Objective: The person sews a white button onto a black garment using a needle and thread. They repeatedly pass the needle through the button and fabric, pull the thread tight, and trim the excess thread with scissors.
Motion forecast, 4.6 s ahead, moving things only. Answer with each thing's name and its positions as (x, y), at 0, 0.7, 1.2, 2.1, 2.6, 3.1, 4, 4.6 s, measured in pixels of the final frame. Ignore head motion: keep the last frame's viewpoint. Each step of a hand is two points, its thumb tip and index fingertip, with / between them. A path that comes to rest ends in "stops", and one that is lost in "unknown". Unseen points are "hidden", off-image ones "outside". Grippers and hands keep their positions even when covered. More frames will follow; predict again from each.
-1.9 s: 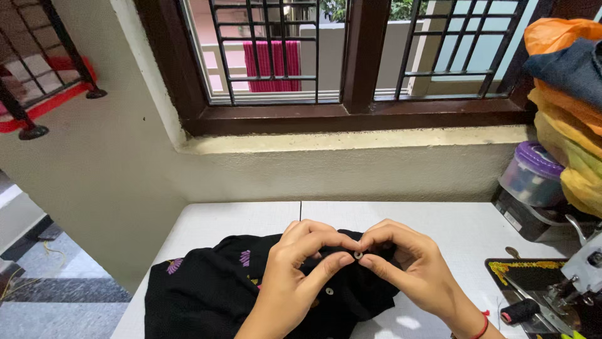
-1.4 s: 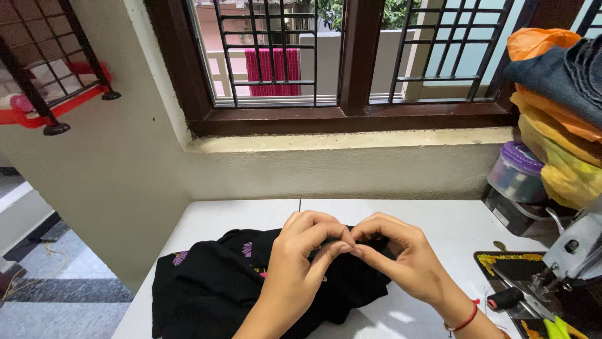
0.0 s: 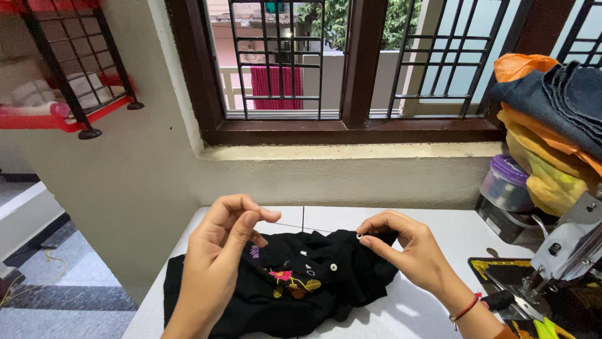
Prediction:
sewing needle with black thread: (266, 220) (194, 217) (255, 227) (351, 243) (330, 235) (286, 222) (222, 212) (348, 243)
left hand: (250, 213)/(261, 213) (179, 213)/(191, 209) (253, 227)/(258, 210) (346, 247)/(344, 240) (324, 237)/(323, 235) (276, 228)/(276, 226) (214, 214)/(209, 216) (344, 245)/(336, 243)

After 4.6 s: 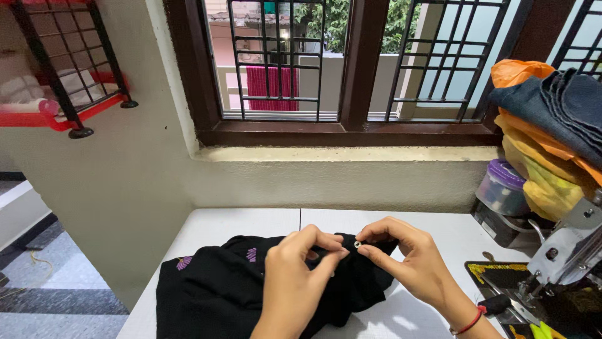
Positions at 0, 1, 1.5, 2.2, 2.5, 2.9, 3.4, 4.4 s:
sewing needle with black thread: (346, 249) (336, 239) (310, 230) (265, 219) (261, 224) (258, 224) (257, 230) (347, 248)
left hand: (342, 251)/(334, 248) (329, 242)/(327, 241) (302, 232)/(300, 233) (257, 225)/(255, 223) (255, 230)/(253, 228) (252, 231)/(248, 231) (255, 232)/(249, 235) (343, 258)/(343, 252)

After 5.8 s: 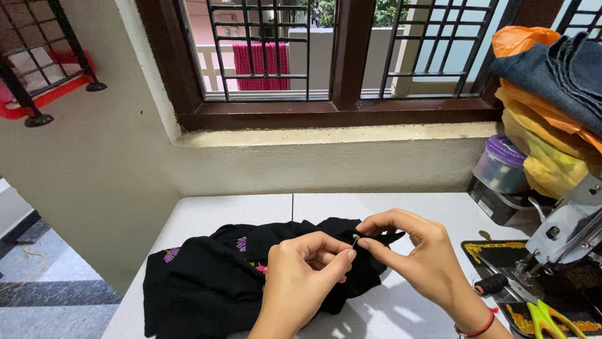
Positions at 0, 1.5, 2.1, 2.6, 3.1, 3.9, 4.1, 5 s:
sewing needle with black thread: (355, 243) (355, 247) (362, 233) (369, 223) (375, 218) (361, 230) (355, 239) (354, 244)
left hand: (352, 253)/(349, 252) (353, 254)/(351, 258) (322, 236)/(347, 266) (244, 228)/(278, 273) (146, 228)/(187, 279) (276, 233)/(276, 225) (314, 223)/(314, 214) (349, 228)/(350, 232)
right hand: (366, 246)/(362, 231) (370, 248)/(371, 233) (375, 234)/(369, 219) (380, 222)/(378, 212) (385, 218)/(384, 208) (371, 228)/(366, 217) (363, 238)/(357, 227) (362, 245)/(369, 229)

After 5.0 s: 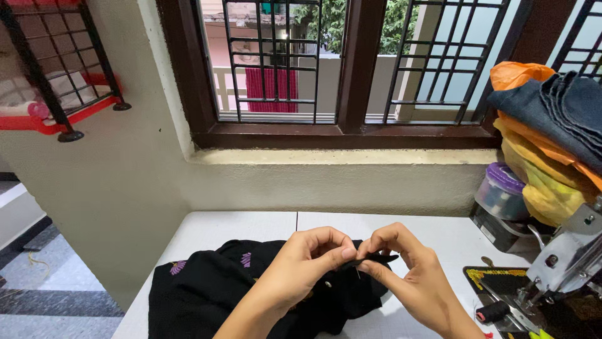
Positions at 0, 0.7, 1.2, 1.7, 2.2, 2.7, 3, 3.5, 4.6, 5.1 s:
sewing needle with black thread: (357, 266) (344, 245) (301, 216) (266, 202) (303, 229) (352, 264) (351, 265) (322, 239) (256, 217) (309, 229)
left hand: (352, 251)/(353, 255) (337, 224)/(340, 236) (293, 204)/(299, 212) (256, 193)/(261, 200) (297, 222)/(303, 209) (348, 264)/(345, 261) (348, 268)/(344, 263) (321, 239)/(316, 239) (252, 215)/(248, 217) (301, 231)/(298, 230)

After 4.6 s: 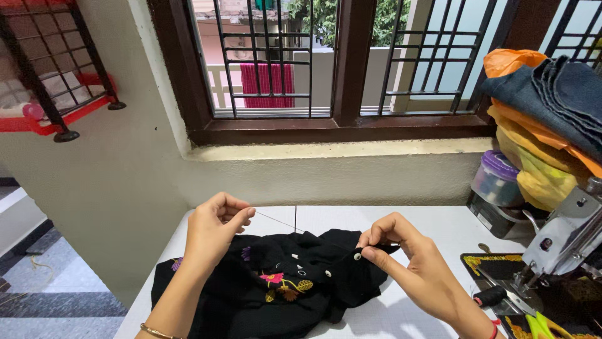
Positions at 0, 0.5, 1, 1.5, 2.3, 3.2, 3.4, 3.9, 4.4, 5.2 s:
sewing needle with black thread: (255, 211) (307, 221) (351, 257) (328, 235) (286, 213) (293, 217) (338, 240) (351, 264) (332, 239) (323, 227)
left hand: (251, 210)/(247, 211) (299, 223)/(297, 222) (348, 261)/(344, 257) (326, 237)/(320, 236) (282, 211)/(276, 213) (291, 219)/(286, 220) (330, 241)/(324, 239) (350, 269)/(344, 263) (330, 245)/(329, 233) (320, 224)/(319, 225)

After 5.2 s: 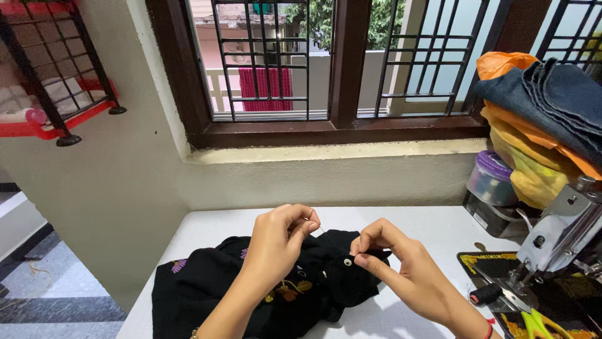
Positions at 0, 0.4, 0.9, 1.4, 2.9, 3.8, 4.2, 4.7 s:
small white button: (348, 262) (350, 266) (353, 266) (359, 251) (366, 260) hidden hidden hidden
sewing needle with black thread: (319, 226) (315, 223) (321, 228) (349, 253) (357, 258) (365, 283) (357, 276) (362, 280)
left hand: (315, 223)/(315, 224) (307, 220)/(308, 221) (318, 229)/(318, 225) (342, 259)/(331, 259) (349, 259)/(335, 257) (360, 284)/(344, 284) (353, 275)/(342, 275) (360, 284)/(345, 283)
right hand: (357, 259)/(365, 254) (360, 264)/(366, 256) (361, 262)/(363, 255) (366, 251)/(359, 251) (370, 264)/(368, 256) (392, 274)/(392, 269) (410, 297)/(409, 294) (411, 325)/(411, 322)

